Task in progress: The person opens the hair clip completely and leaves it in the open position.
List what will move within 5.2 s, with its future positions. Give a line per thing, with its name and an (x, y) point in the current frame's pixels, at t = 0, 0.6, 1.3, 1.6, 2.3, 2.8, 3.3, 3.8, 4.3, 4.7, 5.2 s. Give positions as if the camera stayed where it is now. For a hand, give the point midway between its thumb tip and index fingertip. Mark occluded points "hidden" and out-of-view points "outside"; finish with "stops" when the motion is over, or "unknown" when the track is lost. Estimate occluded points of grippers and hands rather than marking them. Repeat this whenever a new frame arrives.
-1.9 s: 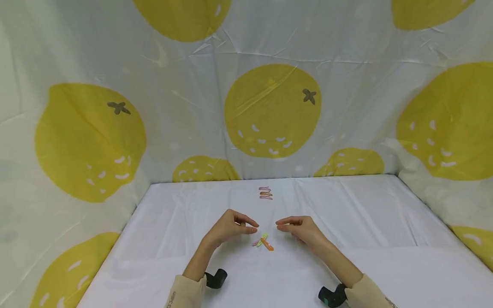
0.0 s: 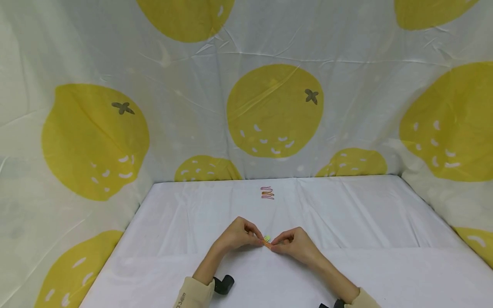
orange hair clip: (268, 245) (269, 240) (269, 236) (269, 232) (271, 229) (271, 230) (271, 241) (273, 229) (273, 226) (271, 228) (271, 230)
left hand: (257, 243) (259, 239) (258, 234) (257, 231) (259, 228) (264, 227) (267, 240) (264, 236) (263, 228) stops
right hand: (267, 249) (268, 246) (268, 241) (268, 238) (269, 235) (267, 237) (268, 232) (274, 226) (272, 228) (271, 230) (271, 232)

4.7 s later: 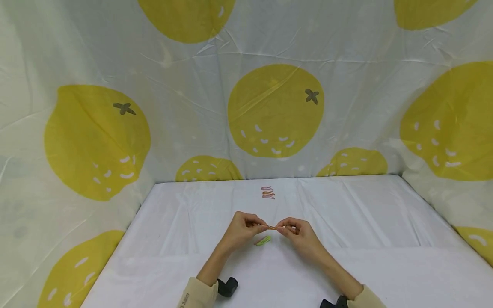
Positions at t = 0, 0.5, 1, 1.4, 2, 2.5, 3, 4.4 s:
orange hair clip: (272, 228) (272, 229) (272, 226) (271, 226) (270, 230) (268, 217) (268, 201) (269, 201)
left hand: (263, 230) (263, 231) (262, 227) (259, 227) (259, 229) (259, 216) (258, 200) (258, 200)
right hand: (272, 230) (272, 232) (272, 229) (271, 228) (272, 230) (271, 217) (270, 202) (271, 202)

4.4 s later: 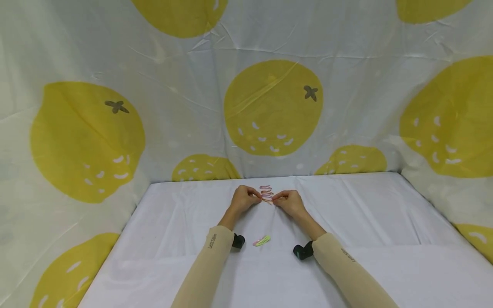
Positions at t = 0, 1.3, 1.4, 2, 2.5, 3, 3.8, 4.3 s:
lime green hair clip: (264, 240) (263, 241) (264, 243) (263, 245) (263, 238) (269, 230) (266, 218) (266, 223)
left hand: (256, 200) (251, 250) (251, 250) (253, 248) (252, 241) (260, 238) (262, 223) (257, 224)
right hand: (269, 201) (263, 243) (262, 243) (262, 243) (263, 238) (264, 232) (263, 231) (267, 226)

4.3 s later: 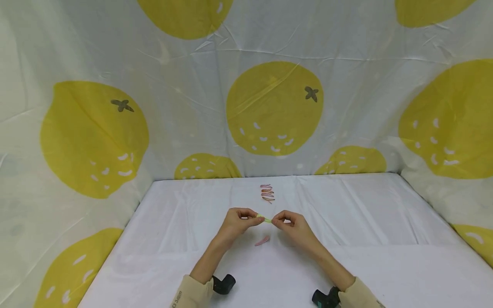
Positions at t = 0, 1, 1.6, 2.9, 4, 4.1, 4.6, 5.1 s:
lime green hair clip: (267, 220) (268, 220) (270, 220) (267, 220) (268, 218) (268, 218) (269, 209) (269, 205)
left hand: (257, 221) (260, 222) (262, 222) (258, 220) (258, 219) (259, 219) (259, 209) (260, 205)
right hand: (267, 224) (269, 223) (270, 224) (267, 222) (269, 221) (269, 220) (269, 211) (270, 207)

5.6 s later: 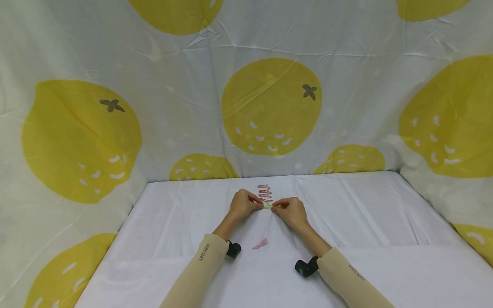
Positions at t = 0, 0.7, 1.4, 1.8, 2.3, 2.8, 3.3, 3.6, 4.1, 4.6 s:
pink hair clip: (260, 245) (260, 245) (260, 245) (260, 245) (261, 244) (261, 247) (262, 246) (261, 247) (262, 243) (263, 234)
left hand: (257, 205) (258, 205) (252, 207) (248, 227) (249, 249) (249, 250) (249, 250) (249, 250) (251, 247) (252, 233)
right hand: (268, 208) (268, 207) (269, 209) (263, 232) (261, 245) (259, 247) (261, 247) (261, 247) (262, 241) (262, 238)

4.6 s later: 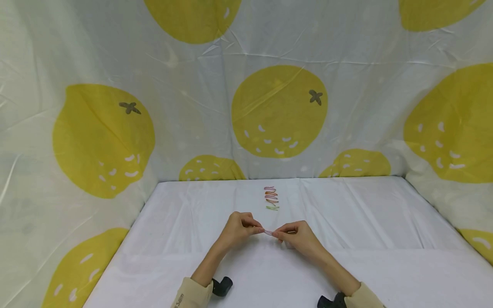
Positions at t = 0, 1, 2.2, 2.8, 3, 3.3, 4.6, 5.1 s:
pink hair clip: (269, 233) (269, 235) (271, 227) (271, 225) (272, 223) (273, 224) (274, 214) (273, 211)
left hand: (259, 231) (263, 241) (261, 232) (262, 229) (262, 226) (263, 225) (264, 214) (262, 211)
right hand: (268, 236) (266, 234) (271, 228) (272, 228) (272, 227) (271, 227) (275, 218) (273, 213)

